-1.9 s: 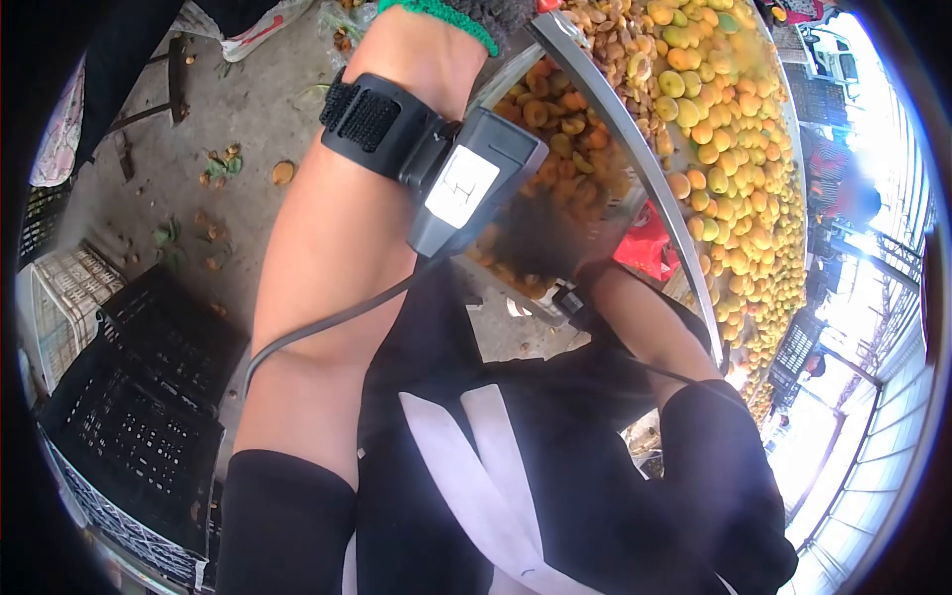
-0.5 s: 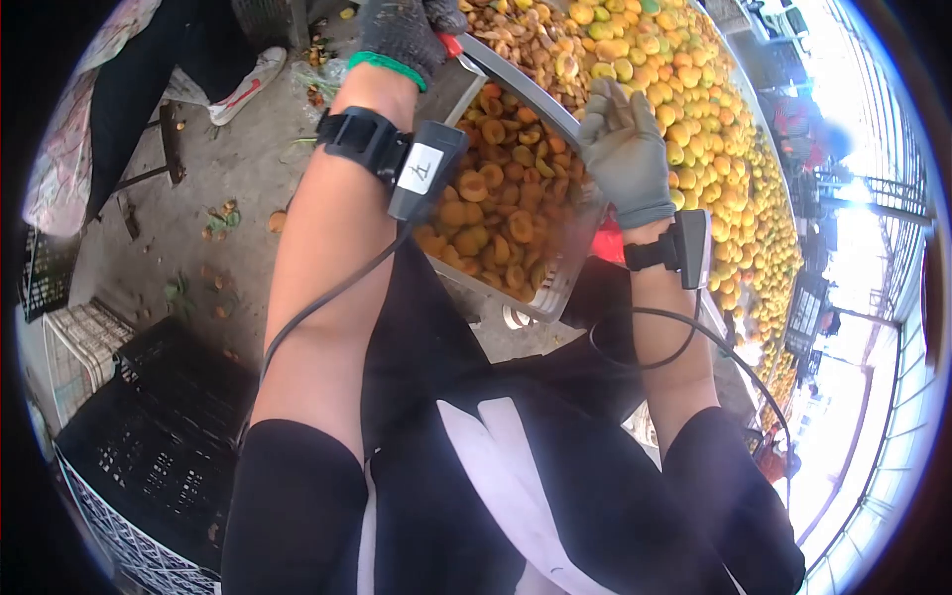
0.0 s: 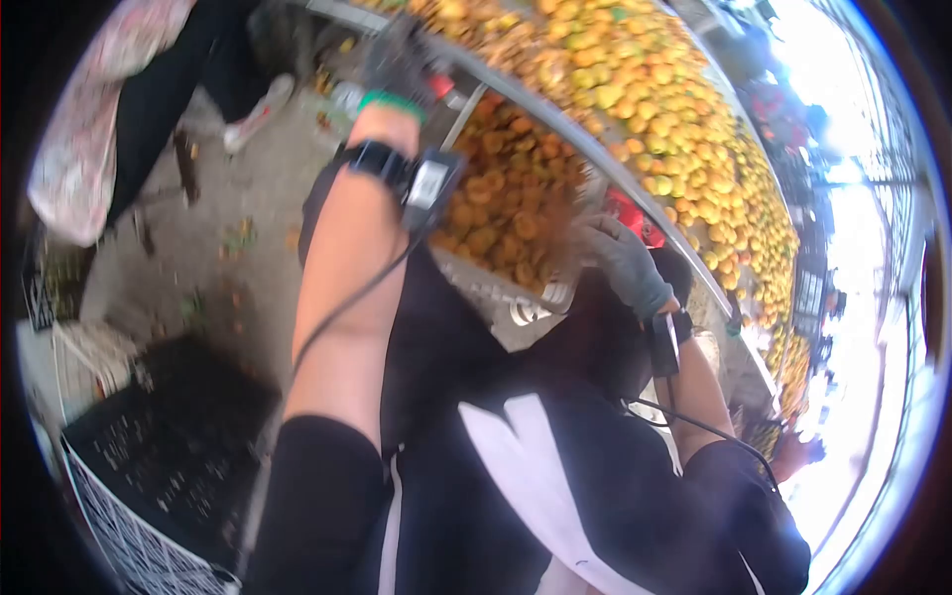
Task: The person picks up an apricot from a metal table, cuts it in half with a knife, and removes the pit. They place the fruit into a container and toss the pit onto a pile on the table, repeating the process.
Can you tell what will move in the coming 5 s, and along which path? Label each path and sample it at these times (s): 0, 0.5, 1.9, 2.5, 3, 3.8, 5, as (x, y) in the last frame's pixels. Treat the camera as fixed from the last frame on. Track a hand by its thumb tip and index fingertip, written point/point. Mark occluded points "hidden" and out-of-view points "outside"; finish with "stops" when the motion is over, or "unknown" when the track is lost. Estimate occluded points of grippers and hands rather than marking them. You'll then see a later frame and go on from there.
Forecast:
red-handled curved knife: (439, 83) (505, 93) (553, 31) (579, 96) (628, 96) (690, 298) (725, 401)
apricot: hidden hidden (682, 75) (625, 110) (631, 105) (722, 313) (731, 408)
left hand: (410, 20)/(416, 35) (505, 20)/(504, 33) (570, 47)/(571, 56) (585, 103)/(573, 101) (630, 110)/(624, 113) (680, 303)/(691, 286) (723, 386)/(730, 387)
right hand: (585, 228)/(572, 226) (817, 413)/(837, 395) (688, 83)/(685, 78) (625, 106)/(619, 90) (633, 98)/(617, 84) (725, 319)/(719, 287) (730, 414)/(730, 392)

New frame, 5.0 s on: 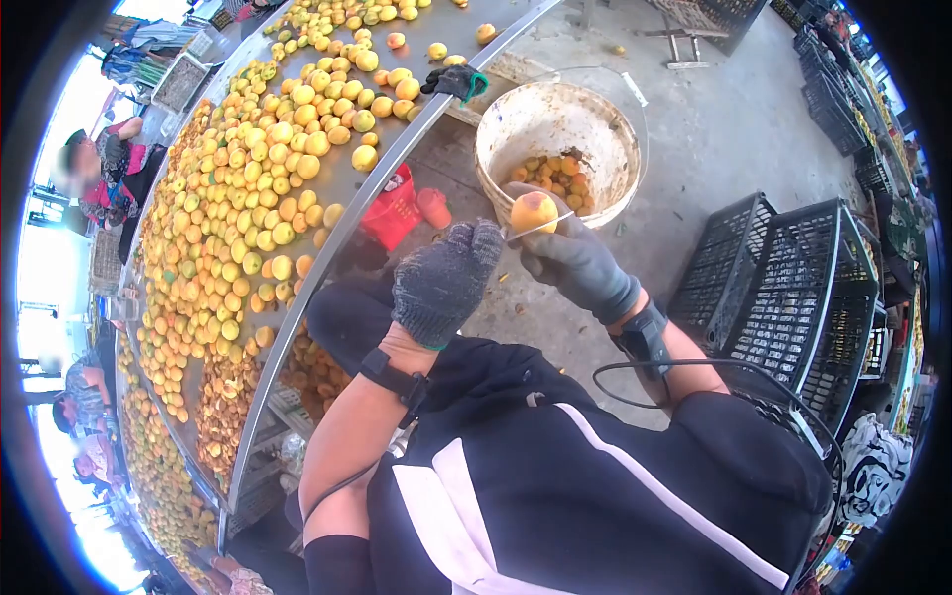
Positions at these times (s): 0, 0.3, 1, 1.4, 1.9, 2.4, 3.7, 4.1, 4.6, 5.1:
red-handled curved knife: (510, 238) (531, 227) (555, 217) (558, 221) (566, 191) (577, 181) (443, 215) (301, 344) (278, 479) (304, 486)
apricot: (533, 216) (554, 212) (590, 214) (595, 221) (601, 189) (613, 191) (552, 225) (417, 267) (272, 441) (280, 490)
left hand: (477, 252)/(481, 234) (498, 235)/(504, 216) (531, 230)/(534, 216) (538, 231)/(539, 219) (527, 188)/(538, 169) (550, 177)/(559, 161) (465, 247)/(458, 244) (333, 354)/(332, 343) (297, 481)/(284, 471) (322, 496)/(299, 496)
right hand: (532, 242)/(509, 204) (545, 232)/(534, 229) (580, 223)/(575, 237) (583, 224)/(582, 245) (594, 194)/(583, 207) (617, 184)/(599, 199) (537, 228)/(533, 205) (404, 298)/(392, 240) (292, 470)/(255, 437) (291, 499)/(262, 481)

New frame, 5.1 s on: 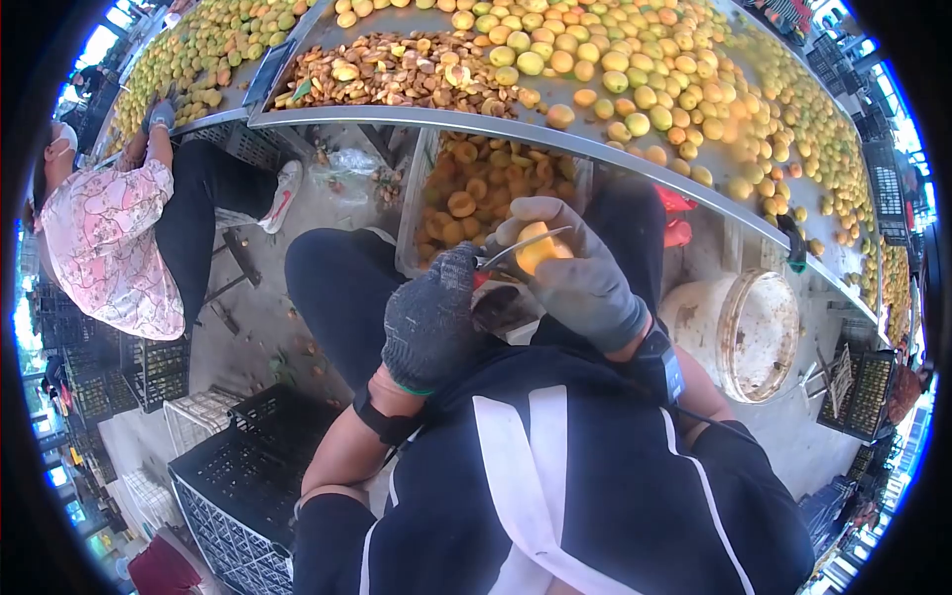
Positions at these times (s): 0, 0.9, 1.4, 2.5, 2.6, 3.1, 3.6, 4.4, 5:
red-handled curved knife: (498, 259) (512, 252) (520, 230) (527, 228) (526, 229) (516, 229) (515, 234) (493, 229) (455, 227)
apricot: (541, 248) (543, 237) (547, 216) (552, 212) (551, 215) (543, 218) (541, 214) (527, 258) (510, 263)
left hand: (495, 291)/(473, 255) (500, 270)/(491, 246) (524, 259)/(507, 232) (508, 253)/(507, 233) (504, 253)/(504, 233) (492, 249)/(495, 225) (517, 259)/(503, 226) (527, 282)/(501, 219) (508, 268)/(495, 226)
right hand: (543, 276)/(522, 207) (543, 244)/(530, 193) (547, 219)/(525, 201) (569, 199)/(533, 190) (568, 201)/(532, 192) (543, 215)/(524, 191) (535, 248)/(523, 186) (535, 282)/(514, 251) (511, 274)/(500, 238)

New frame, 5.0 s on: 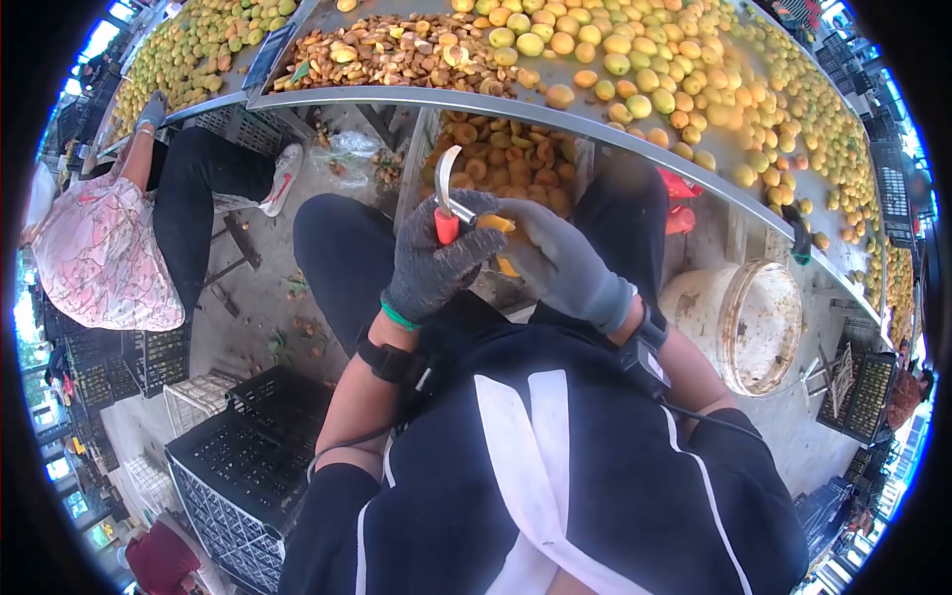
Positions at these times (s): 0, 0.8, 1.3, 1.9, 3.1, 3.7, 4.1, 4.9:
red-handled curved knife: (445, 201) (447, 194) (395, 196) (482, 218) (490, 204) (495, 190) (478, 201) (463, 184)
apricot: (501, 238) (513, 206) (513, 207) (532, 195) (523, 181) (507, 171) (487, 179) (490, 166)
left hand: (498, 243)/(487, 201) (516, 220)/(502, 187) (453, 211)/(450, 188) (464, 238)/(461, 221) (466, 224)/(469, 208) (473, 211)/(474, 206) (461, 212)/(461, 206) (476, 205)/(470, 215)
right hand: (502, 249)/(491, 213) (517, 205)/(505, 189) (525, 189)/(507, 188) (543, 179)/(524, 177) (531, 191)/(515, 182) (524, 199)/(519, 191) (545, 185)/(537, 172) (540, 196)/(532, 189)

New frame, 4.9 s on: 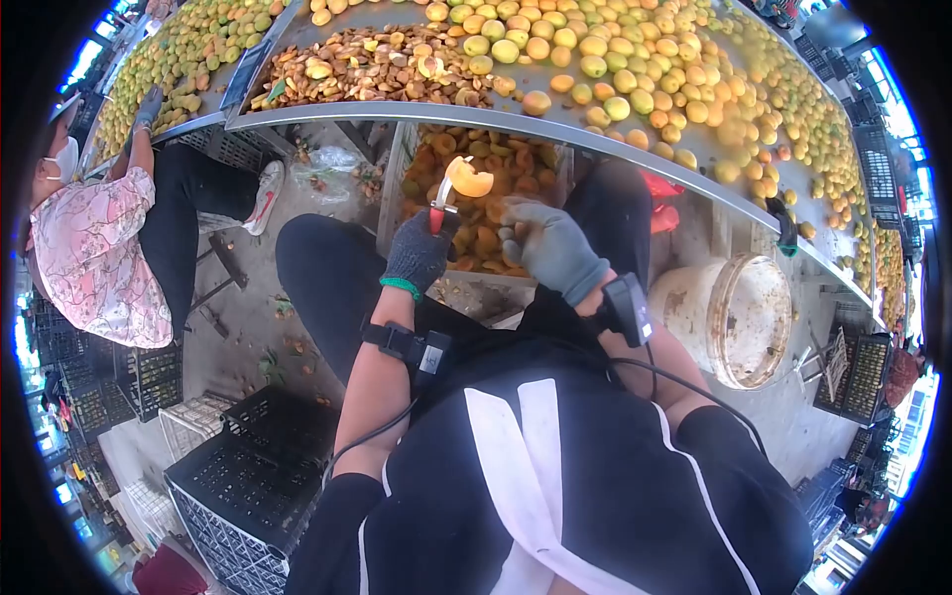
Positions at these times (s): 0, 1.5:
red-handled curved knife: (442, 198) (469, 210)
apricot: (469, 178) (508, 200)
left hand: (456, 219)/(451, 228) (467, 241)/(457, 233)

